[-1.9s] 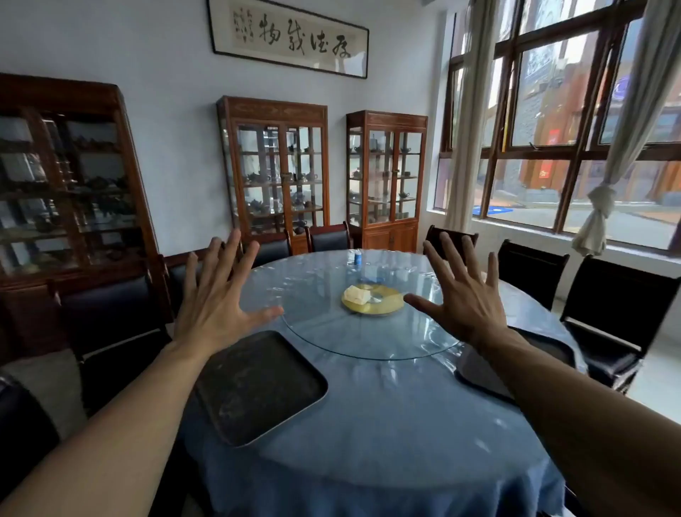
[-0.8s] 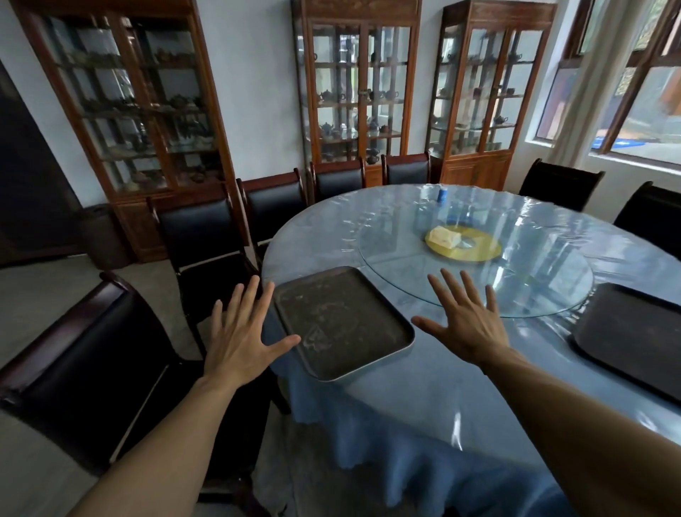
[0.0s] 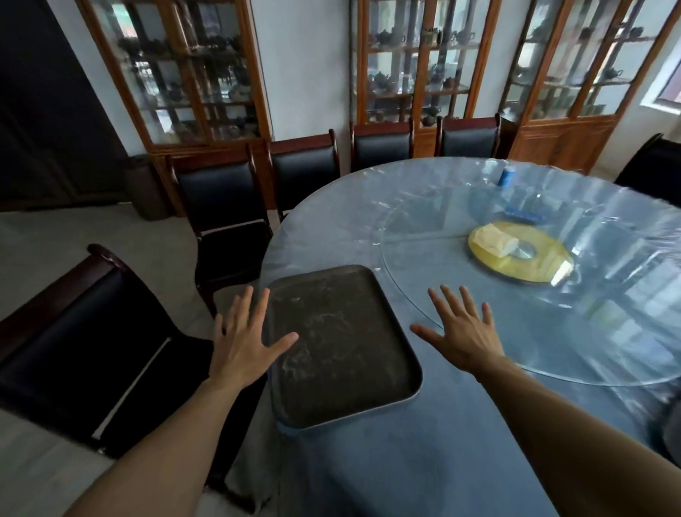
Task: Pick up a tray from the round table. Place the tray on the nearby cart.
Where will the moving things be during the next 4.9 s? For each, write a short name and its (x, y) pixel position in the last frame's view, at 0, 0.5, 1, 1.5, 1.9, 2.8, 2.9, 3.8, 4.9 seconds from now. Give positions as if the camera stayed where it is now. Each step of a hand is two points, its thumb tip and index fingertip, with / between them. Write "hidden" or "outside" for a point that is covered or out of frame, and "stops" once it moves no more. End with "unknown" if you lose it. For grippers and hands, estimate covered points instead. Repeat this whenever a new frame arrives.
dark brown tray with white scuffs: (340, 343) (340, 343) (338, 342) (339, 342) (333, 330) (417, 304) (440, 317) outside hidden
left hand: (293, 332)/(258, 287) (286, 310)/(260, 296) (276, 293)/(269, 320) (269, 291)/(281, 318) (270, 264)/(282, 295) (374, 213)/(381, 248) (397, 216)/(402, 252) outside unknown
right hand: (412, 323)/(430, 285) (378, 297)/(396, 279) (371, 290)/(390, 303) (384, 280)/(388, 310) (395, 273)/(392, 304) (538, 285)/(510, 320) (578, 307)/(541, 341) unknown

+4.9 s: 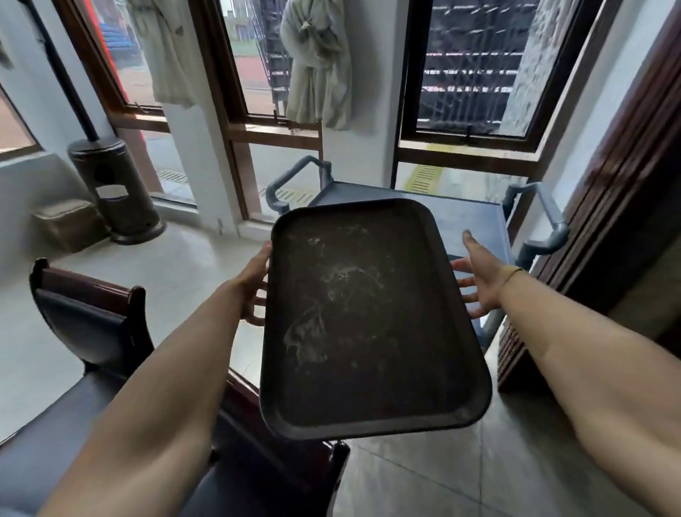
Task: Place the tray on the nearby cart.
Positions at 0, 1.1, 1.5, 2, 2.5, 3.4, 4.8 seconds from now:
dark brown tray with white scuffs: (368, 311) (421, 202) (387, 178) (350, 167) (343, 179) (342, 194) (343, 203)
left hand: (272, 238)/(287, 276) (348, 177)/(354, 203) (333, 158)/(340, 181) (318, 153)/(325, 172) (318, 170)/(322, 183) (320, 186)/(320, 199) (303, 164)/(292, 163)
right hand: (461, 231)/(442, 267) (468, 172)/(455, 199) (439, 159)/(429, 184) (408, 160)/(400, 183) (398, 179)/(389, 196) (392, 197)/(383, 212) (348, 160)/(356, 157)

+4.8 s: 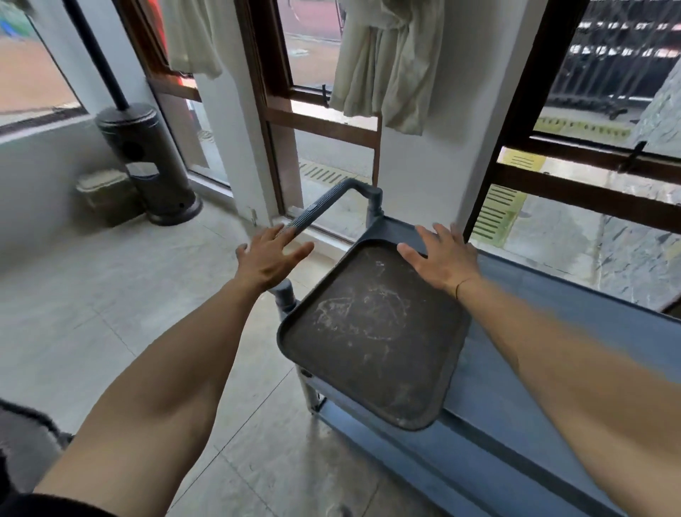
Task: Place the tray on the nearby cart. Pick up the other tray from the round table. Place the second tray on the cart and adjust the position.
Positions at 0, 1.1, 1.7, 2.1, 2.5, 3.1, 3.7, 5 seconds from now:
right hand: (401, 244)/(419, 225) outside unknown

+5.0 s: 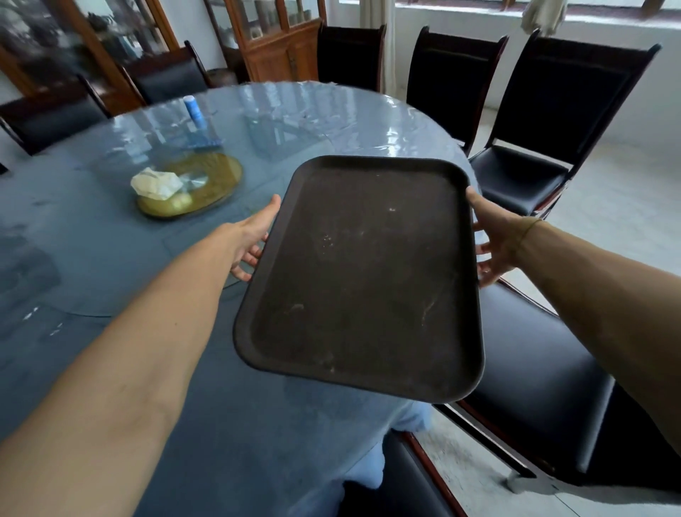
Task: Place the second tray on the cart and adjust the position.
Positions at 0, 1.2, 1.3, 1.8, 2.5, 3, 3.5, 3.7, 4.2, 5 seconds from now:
plain dark brown tray: (370, 269) outside outside hidden hidden hidden hidden hidden hidden hidden
left hand: (281, 196)/(280, 249) outside outside unknown

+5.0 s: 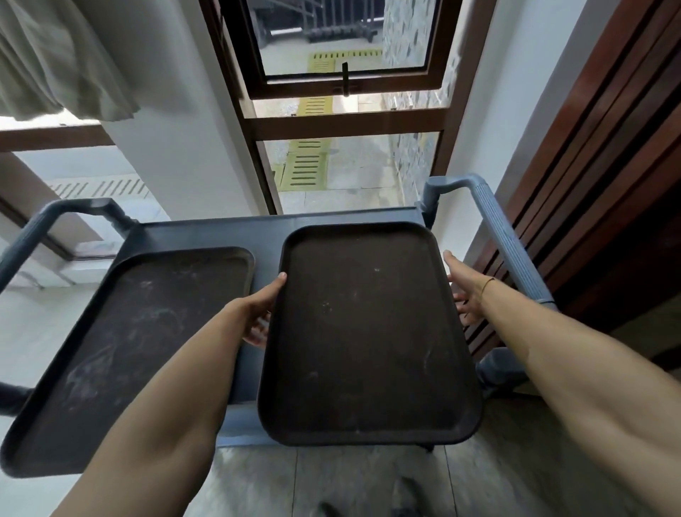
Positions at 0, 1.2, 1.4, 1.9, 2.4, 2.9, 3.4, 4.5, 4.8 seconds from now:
left hand: (290, 273)/(283, 323) (282, 286)/(276, 315) (268, 287)/(263, 299) (141, 367)/(125, 358) outside outside (68, 465)/(79, 400) (68, 475)/(92, 414) (76, 456)/(101, 413)
right hand: (439, 246)/(431, 288) (423, 272)/(438, 286) (383, 267)/(398, 267) (264, 300)/(274, 277) (100, 389)/(124, 347) (63, 437)/(98, 382) (110, 433)/(142, 380) (104, 482)/(133, 416) (104, 459)/(128, 401)

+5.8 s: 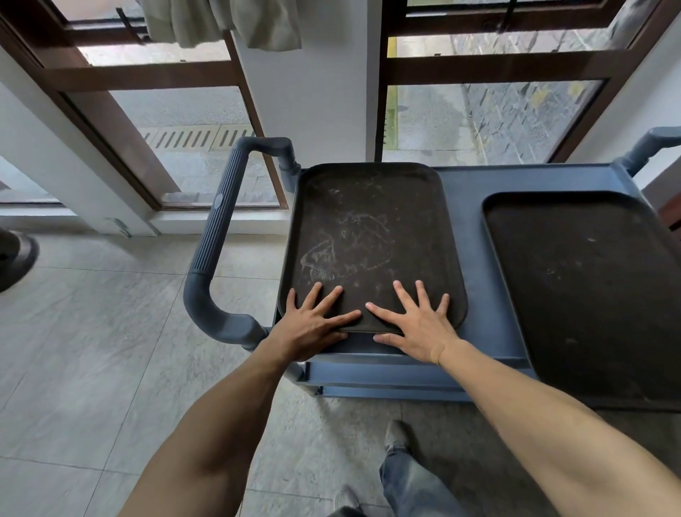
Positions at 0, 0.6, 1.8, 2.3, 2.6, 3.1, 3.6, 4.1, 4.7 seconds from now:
dark brown tray with white scuffs: (371, 243) (372, 242) (373, 258) stops
left hand: (344, 332)/(359, 305) (349, 341)/(352, 304) (325, 370)/(344, 328) (334, 390)/(333, 327) (356, 382)/(350, 316) (454, 377)/(439, 309) (601, 392)/(570, 322) (629, 420)/(595, 344) (591, 403)/(602, 347)
right hand: (373, 333)/(369, 300) (368, 346)/(370, 304) (393, 376)/(381, 330) (375, 383)/(385, 329) (400, 379)/(411, 322) (519, 372)/(523, 314) (670, 388)/(653, 328) (676, 424)/(652, 352) (664, 406)/(642, 349)

